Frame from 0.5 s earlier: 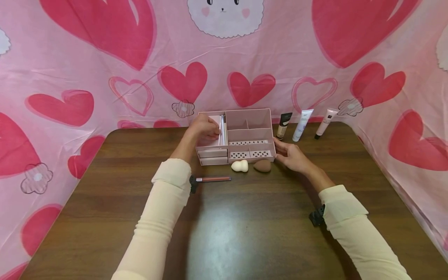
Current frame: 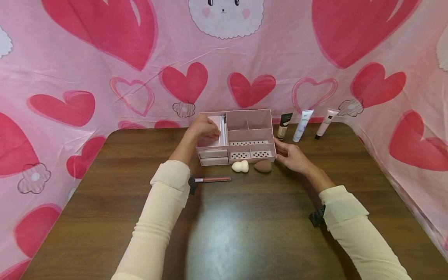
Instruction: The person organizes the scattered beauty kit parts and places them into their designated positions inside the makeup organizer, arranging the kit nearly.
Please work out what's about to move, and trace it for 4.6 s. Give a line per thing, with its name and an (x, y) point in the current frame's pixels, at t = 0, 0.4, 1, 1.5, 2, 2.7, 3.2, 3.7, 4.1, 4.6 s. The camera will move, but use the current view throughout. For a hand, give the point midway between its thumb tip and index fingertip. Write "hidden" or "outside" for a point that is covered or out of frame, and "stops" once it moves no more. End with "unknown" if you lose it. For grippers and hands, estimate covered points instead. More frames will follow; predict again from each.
left hand: (220, 133) (218, 132) (209, 124) (194, 126) (182, 136) (179, 150) (181, 155) (179, 155) (180, 158) (181, 159)

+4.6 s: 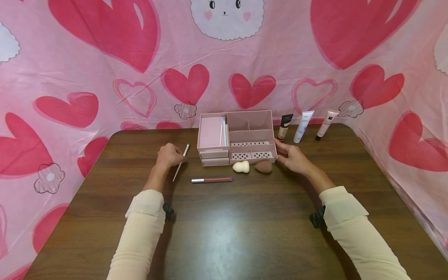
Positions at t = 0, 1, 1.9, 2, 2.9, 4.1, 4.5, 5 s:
thin pale pink makeup brush: (181, 162) (184, 156) (188, 143) (188, 141) (199, 127) (215, 129) (218, 131) (219, 131)
left hand: (183, 159) (183, 152) (187, 139) (188, 137) (199, 122) (215, 128) stops

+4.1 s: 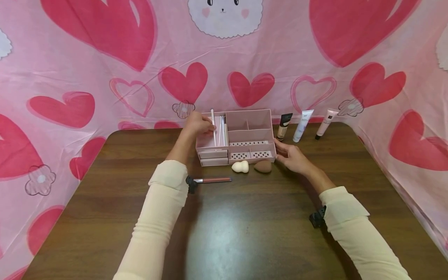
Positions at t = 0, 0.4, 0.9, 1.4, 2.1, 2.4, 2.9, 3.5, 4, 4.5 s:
left hand: (213, 127) (216, 130) (216, 129) (207, 120) (200, 134) stops
right hand: (275, 147) (275, 147) (275, 147) (275, 147) (275, 147) (275, 147) (275, 147) (261, 147) (220, 179) (207, 185)

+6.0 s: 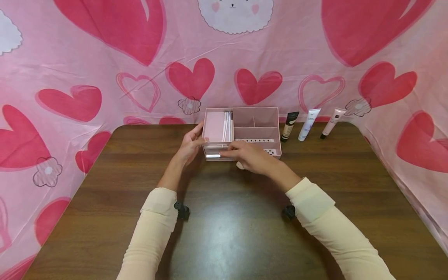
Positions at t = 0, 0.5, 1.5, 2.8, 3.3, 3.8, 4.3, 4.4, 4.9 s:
lip gloss with silver cap: (227, 156) (243, 138) (253, 130) (252, 141) hidden hidden hidden hidden hidden
right hand: (226, 157) (242, 139) (254, 130) (253, 139) (254, 140) (254, 139) stops

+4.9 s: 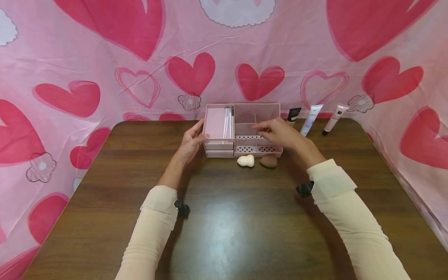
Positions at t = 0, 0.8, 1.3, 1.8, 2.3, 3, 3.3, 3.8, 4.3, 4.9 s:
cream makeup sponge: (246, 161) (246, 161) (245, 160) (245, 160) (245, 160) (246, 153) (246, 147) (245, 144) (244, 147) (243, 148)
right hand: (256, 132) (248, 160) (247, 165) (248, 164) (247, 164) (249, 157) (251, 149) (249, 147) (247, 148) (245, 148)

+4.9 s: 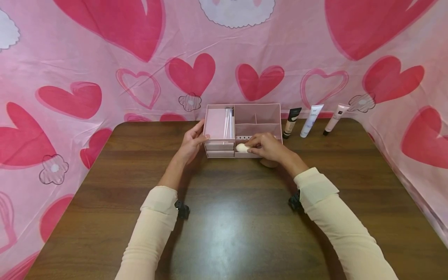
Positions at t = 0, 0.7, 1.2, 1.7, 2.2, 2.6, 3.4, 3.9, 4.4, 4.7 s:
brown makeup sponge: (269, 163) (269, 163) (269, 163) (269, 163) (269, 163) (269, 161) (268, 159) (270, 150) (270, 144) (269, 144)
right hand: (246, 149) (246, 149) (250, 147) (260, 149) (272, 156) (270, 164) (270, 162) (271, 151) (272, 146) (271, 146)

